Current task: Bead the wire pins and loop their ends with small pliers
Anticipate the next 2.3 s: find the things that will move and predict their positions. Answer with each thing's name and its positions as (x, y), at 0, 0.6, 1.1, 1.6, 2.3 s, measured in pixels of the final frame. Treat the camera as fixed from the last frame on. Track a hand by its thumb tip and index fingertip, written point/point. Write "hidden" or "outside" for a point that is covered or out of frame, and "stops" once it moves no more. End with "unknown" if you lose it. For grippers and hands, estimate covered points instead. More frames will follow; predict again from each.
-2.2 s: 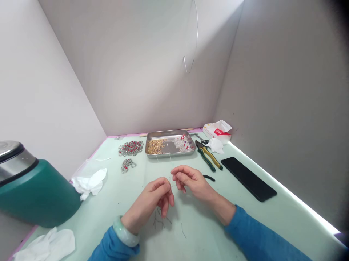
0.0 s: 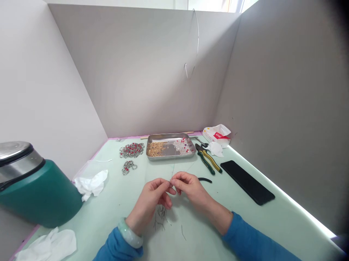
thin beaded wire: (171, 180) (169, 182) (166, 177) (167, 179) (183, 182)
left hand: (171, 181)/(173, 189) (168, 180)/(170, 183) (166, 179)/(167, 182) (166, 179)/(167, 183) (175, 188)/(175, 197)

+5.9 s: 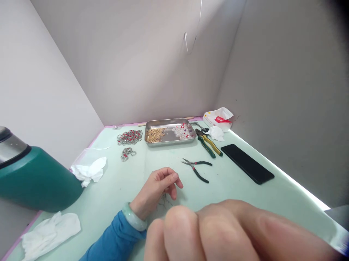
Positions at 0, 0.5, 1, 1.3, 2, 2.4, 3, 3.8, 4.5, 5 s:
thin beaded wire: hidden hidden (173, 159) (171, 157) (174, 159) (176, 159) (172, 165) (169, 164) (172, 167) (171, 168)
left hand: (179, 174)/(178, 182) (179, 174)/(178, 182) (177, 172)/(176, 177) (173, 171)/(174, 157) (165, 160)/(168, 164) (171, 165)/(171, 170) (171, 163)/(166, 166) (162, 164)/(162, 162) (167, 167)/(170, 169) (169, 167)/(170, 171)

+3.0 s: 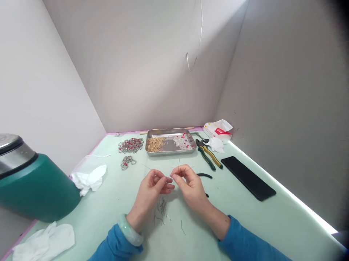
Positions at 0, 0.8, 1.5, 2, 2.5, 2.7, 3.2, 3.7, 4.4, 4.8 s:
thin beaded wire: (171, 177) (167, 177) (170, 180) (170, 181) (173, 182) (175, 180) (175, 182) (175, 184) (176, 190) (175, 190)
left hand: (169, 176)/(165, 178) (161, 176)/(161, 174) (166, 179)/(168, 181) (168, 179)/(169, 184) (169, 178)/(170, 183) (169, 178)/(169, 182) (170, 178)/(170, 184) (173, 184)/(173, 189) (176, 189)/(175, 192) (177, 189)/(174, 191)
right hand: (176, 175)/(175, 176) (179, 184)/(174, 184) (178, 178)/(176, 182) (175, 181)/(171, 184) (178, 177)/(176, 184) (180, 174)/(178, 181) (180, 177)/(178, 185) (180, 181)/(179, 188) (177, 184)/(179, 192) (178, 182)/(177, 189)

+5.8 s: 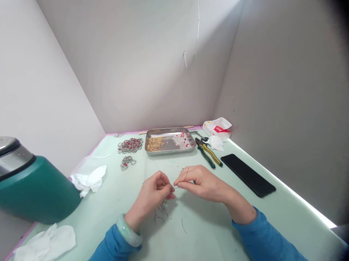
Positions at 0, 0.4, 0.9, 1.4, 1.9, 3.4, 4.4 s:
small black-handled needle-nose pliers: (207, 174) (207, 174) (195, 179) (192, 179) (191, 195) (186, 177) (169, 181)
thin beaded wire: (174, 186) (175, 185) (163, 175) (161, 173) stops
left hand: (173, 185)/(170, 185) (175, 188)/(172, 189) (163, 176)/(158, 175) (161, 174)/(157, 174) (160, 171)/(157, 171) stops
right hand: (181, 184)/(174, 190) (183, 182)/(178, 188) (192, 175)/(196, 175) (193, 175)/(190, 176) (189, 176)/(183, 178) (187, 178)/(193, 187) (172, 181)/(175, 199)

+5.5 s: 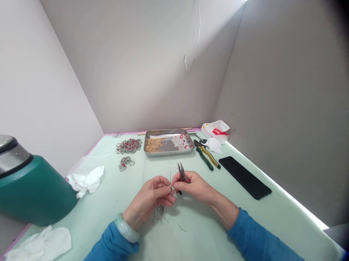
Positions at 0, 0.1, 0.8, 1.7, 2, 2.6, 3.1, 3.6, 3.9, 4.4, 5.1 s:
small black-handled needle-nose pliers: (183, 176) (182, 176) (182, 178) (175, 180) (173, 182) (174, 183) (173, 180) (172, 180) (171, 180) (171, 180) (180, 176)
thin beaded wire: (172, 186) (173, 187) (173, 190) (162, 176) (163, 176) (164, 177) (163, 175) (163, 176) (163, 176) (162, 175) (168, 177)
left hand: (174, 188)/(171, 187) (174, 189)/(171, 188) (175, 188)/(170, 189) (162, 175)/(158, 175) (164, 176)/(161, 174) (163, 177)/(161, 176) (163, 176)/(160, 176) (164, 177)/(161, 177) (165, 176)/(161, 177) (164, 177)/(161, 176) (171, 181)/(165, 176)
right hand: (174, 186)/(173, 186) (174, 186)/(174, 185) (174, 186)/(175, 188) (176, 182)/(180, 190) (174, 184)/(178, 191) (176, 185)/(179, 190) (175, 183)/(178, 188) (175, 183)/(179, 185) (175, 182)/(178, 184) (174, 183)/(177, 185) (172, 181)/(170, 182)

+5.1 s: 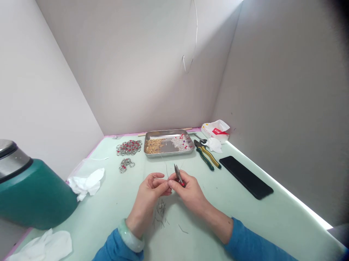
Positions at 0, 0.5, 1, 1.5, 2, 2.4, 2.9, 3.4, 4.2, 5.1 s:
small black-handled needle-nose pliers: (179, 177) (179, 177) (180, 177) (180, 178) (179, 177) (179, 175) (167, 183) (166, 182) (165, 183) (191, 199)
thin beaded wire: (167, 178) (169, 179) (168, 180) (168, 181) (168, 180) (168, 180) (160, 176) stops
left hand: (171, 182)/(164, 177) (167, 181)/(169, 175) (166, 175)/(170, 181) (170, 180)/(169, 189) (168, 179)/(166, 188) (167, 178)/(165, 186) (159, 173)/(160, 183) (159, 173)/(159, 180) (161, 174)/(160, 179) (163, 175)/(166, 181)
right hand: (172, 182)/(170, 183) (172, 181)/(173, 186) (173, 182)/(173, 186) (174, 181)/(175, 186) (173, 180)/(175, 186) (172, 178)/(174, 184) (169, 184)/(171, 199) (168, 184)/(169, 198) (168, 185)/(169, 198) (178, 174)/(174, 181)

